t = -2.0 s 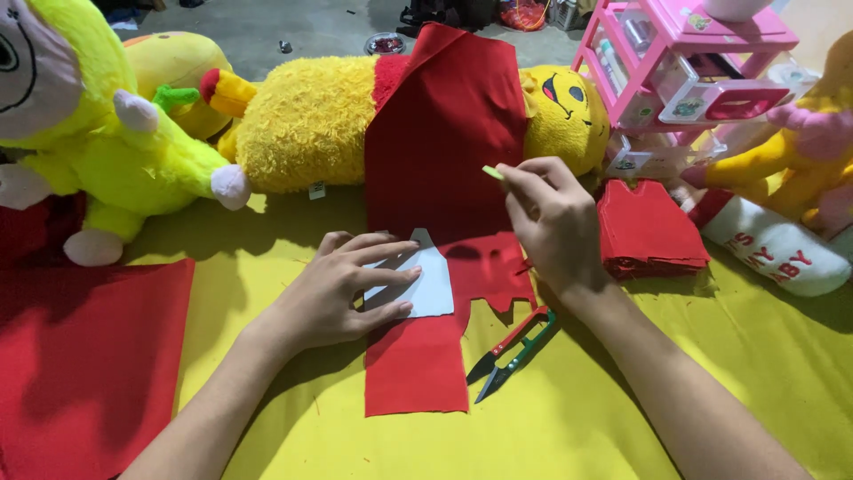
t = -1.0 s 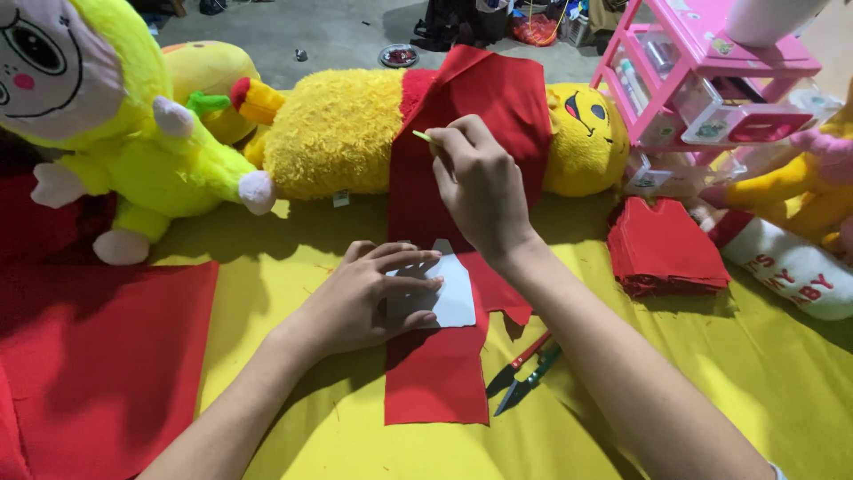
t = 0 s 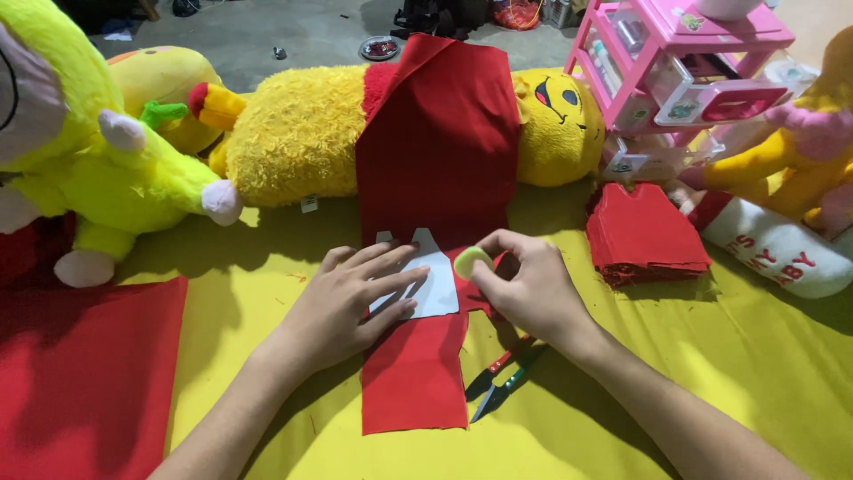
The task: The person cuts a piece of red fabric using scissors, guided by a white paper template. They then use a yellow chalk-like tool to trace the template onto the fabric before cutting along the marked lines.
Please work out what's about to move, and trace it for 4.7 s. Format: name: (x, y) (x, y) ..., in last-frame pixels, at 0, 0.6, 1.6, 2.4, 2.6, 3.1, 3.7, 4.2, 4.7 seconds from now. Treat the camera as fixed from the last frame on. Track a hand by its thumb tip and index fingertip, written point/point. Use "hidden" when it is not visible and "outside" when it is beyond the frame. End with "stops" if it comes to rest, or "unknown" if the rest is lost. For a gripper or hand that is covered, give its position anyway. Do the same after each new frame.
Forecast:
yellow tailor's chalk: (471, 263) (464, 251) (464, 259) (467, 281) (471, 298) (467, 249) (456, 250) (447, 236) (419, 224)
left hand: (410, 305)/(425, 278) (410, 308)/(431, 280) (415, 314)/(431, 285) (416, 314)/(432, 285) (416, 315)/(431, 285) (416, 314)/(435, 290) (427, 314)/(441, 286) (444, 325)/(442, 287) (442, 326)/(442, 288)
right hand: (476, 271)/(466, 270) (465, 252)/(463, 255) (462, 256)/(453, 243) (461, 284)/(454, 270) (463, 302)/(458, 291) (469, 249)/(469, 250) (452, 249)/(452, 245) (438, 240)/(442, 234) (428, 225)/(425, 221)

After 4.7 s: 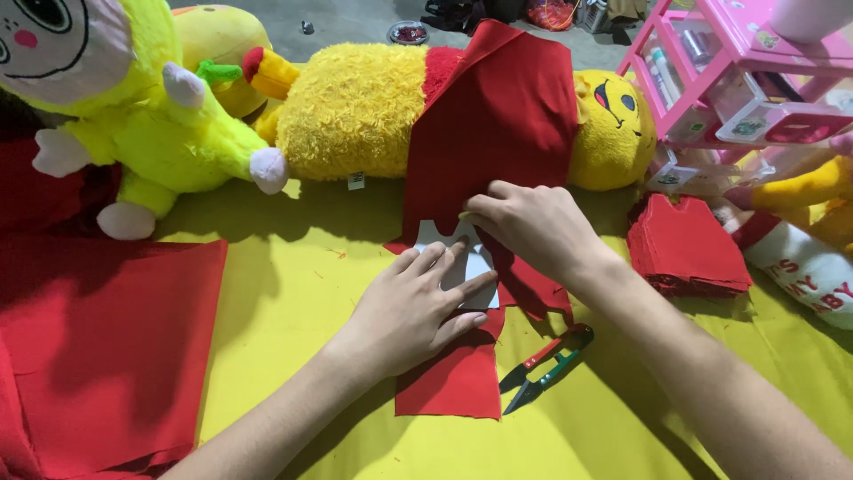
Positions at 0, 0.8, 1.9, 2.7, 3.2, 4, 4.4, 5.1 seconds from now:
yellow tailor's chalk: (467, 215) hidden (455, 216) (443, 228) (444, 211) (410, 214) (426, 211) hidden
right hand: (476, 216)/(473, 212) (479, 216)/(476, 209) (472, 216)/(463, 208) (454, 232)/(452, 224) (443, 214)/(450, 223) (421, 219)/(415, 217) (435, 211)/(429, 206) (440, 209)/(425, 220)

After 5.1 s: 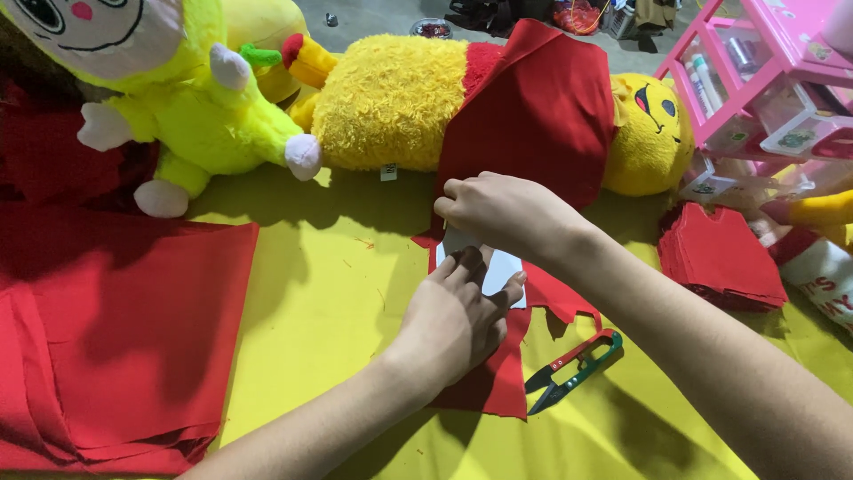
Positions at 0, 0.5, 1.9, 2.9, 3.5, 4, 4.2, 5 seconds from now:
white paper template: (488, 268) (487, 272) (494, 269) (480, 275) (481, 288) (482, 295) (483, 291) (489, 271)
yellow tailor's chalk: hidden hidden (533, 266) hidden hidden hidden hidden (537, 302)
left hand: (505, 322)/(517, 286) (513, 322)/(523, 279) (477, 277)/(483, 268) (430, 224)/(467, 205) (430, 220)/(467, 206) (427, 223)/(460, 219) (436, 222)/(466, 204) (474, 293)/(469, 235)
right hand: (474, 206)/(458, 216) (473, 226)/(459, 236) (540, 279)/(530, 264) (504, 253)/(499, 268) (451, 253)/(459, 253) (458, 264)/(458, 260) (448, 285)/(455, 277) (561, 317)/(572, 317)

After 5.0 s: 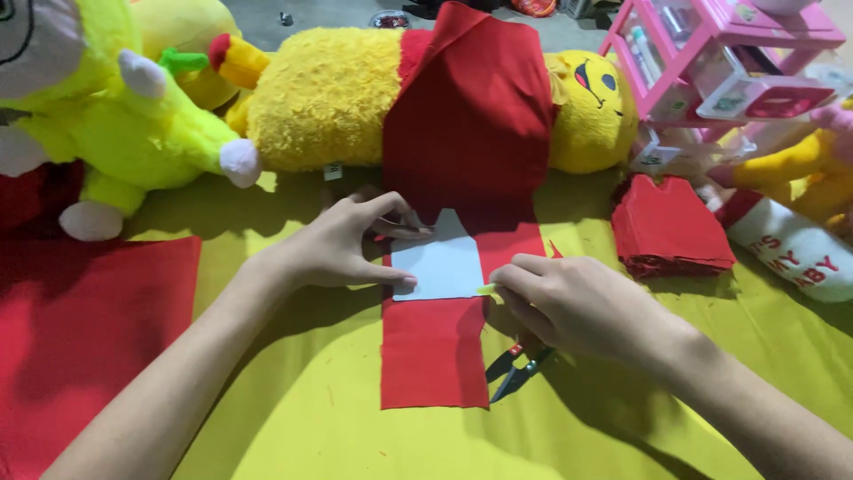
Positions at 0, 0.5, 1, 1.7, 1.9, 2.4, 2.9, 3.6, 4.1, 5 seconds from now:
white paper template: (436, 261) (436, 261) (433, 244) (438, 261) (433, 252) (615, 193) (670, 219) (656, 222) (683, 226) (683, 226)
yellow tailor's chalk: (486, 288) (474, 293) (380, 285) (552, 254) (547, 255) (692, 175) (694, 196) (665, 210) (681, 214) (681, 214)
red and green thread snips: (521, 365) (521, 365) (521, 365) (521, 365) (521, 365) (521, 365) (521, 365) (521, 365) (539, 358) (542, 250)
long red fabric piece: (461, 200) (461, 200) (461, 200) (461, 200) (461, 200) (461, 200) (461, 200) (461, 200) (461, 200) (460, 232)
left hand: (422, 285)/(414, 227) (421, 289)/(418, 225) (409, 279)/(414, 228) (442, 312)/(443, 248) (434, 289)/(434, 265) (586, 230)/(632, 207) (685, 259)/(679, 218) (658, 260)/(669, 221) (442, 232)/(395, 231) (422, 260)/(407, 238)
right hand: (511, 300)/(522, 299) (497, 304)/(509, 302) (392, 302)/(400, 300) (567, 263)/(561, 254) (570, 266)/(560, 255) (738, 182)/(734, 192) (726, 199)/(726, 200) (708, 219)/(695, 208) (571, 363)/(555, 329) (495, 276)/(552, 270)

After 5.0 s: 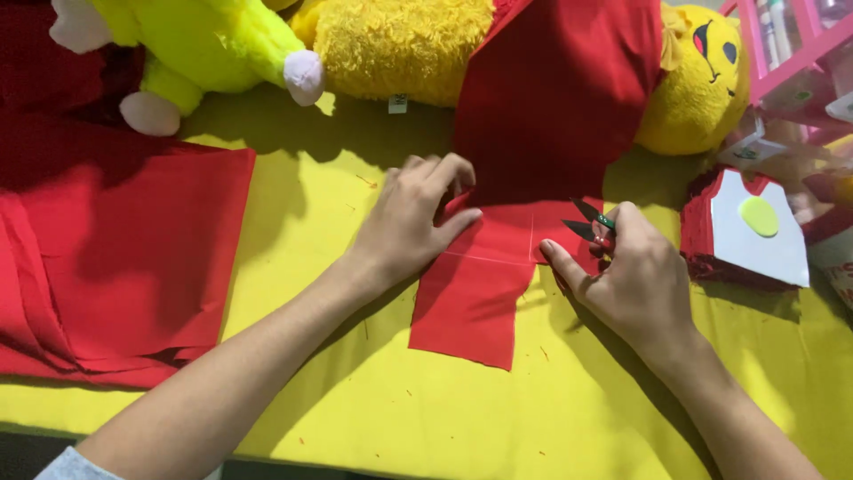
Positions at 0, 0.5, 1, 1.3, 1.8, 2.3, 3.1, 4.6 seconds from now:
red and green thread snips: (598, 228) (599, 224) (624, 234) (620, 208) (566, 273) (572, 265) (562, 272) (561, 274)
long red fabric piece: (520, 193) (513, 195) (522, 192) (530, 181) (531, 176) stops
left hand: (476, 216)/(466, 191) (487, 226)/(508, 170) (505, 242)/(515, 172) (520, 235)/(531, 185) (515, 247)/(518, 184) (514, 247)/(524, 186) (518, 254)/(529, 192) (523, 251)/(524, 171)
right hand: (546, 246)/(608, 251) (567, 234)/(606, 246) (623, 238)/(612, 285) (596, 210)/(555, 232) (584, 264)/(628, 296) (590, 258)/(555, 277) (577, 266)/(583, 294) (576, 272)/(561, 281)

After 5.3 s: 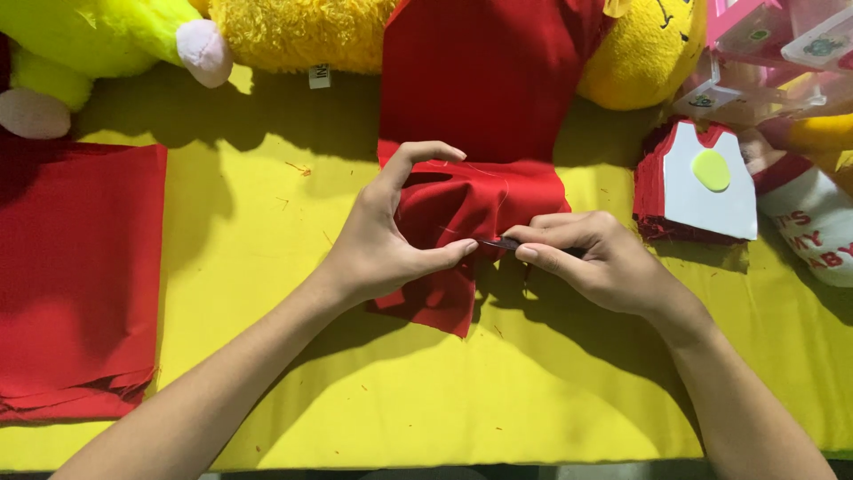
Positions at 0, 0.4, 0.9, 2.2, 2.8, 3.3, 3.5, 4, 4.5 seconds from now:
red and green thread snips: (514, 244) (513, 242) (512, 241) (511, 246) (506, 251) (506, 250) (509, 248) (508, 252) (496, 253)
long red fabric piece: (473, 155) (475, 156) (478, 156) (483, 159) (487, 161) (488, 162) (488, 163) (495, 165) (497, 168)
left hand: (471, 242)/(460, 159) (473, 241)/(460, 162) (475, 243)/(463, 163) (476, 258)/(468, 157) (478, 264)/(474, 160) (478, 264)/(474, 160) (478, 263)/(473, 159) (480, 264)/(481, 164) (481, 268)/(483, 166)
right hand: (519, 251)/(502, 241) (520, 250)/(500, 244) (518, 249)/(502, 242) (519, 252)/(500, 247) (511, 256)/(502, 266) (514, 256)/(500, 259) (520, 255)/(503, 250) (517, 259)/(503, 264) (506, 260)/(496, 276)

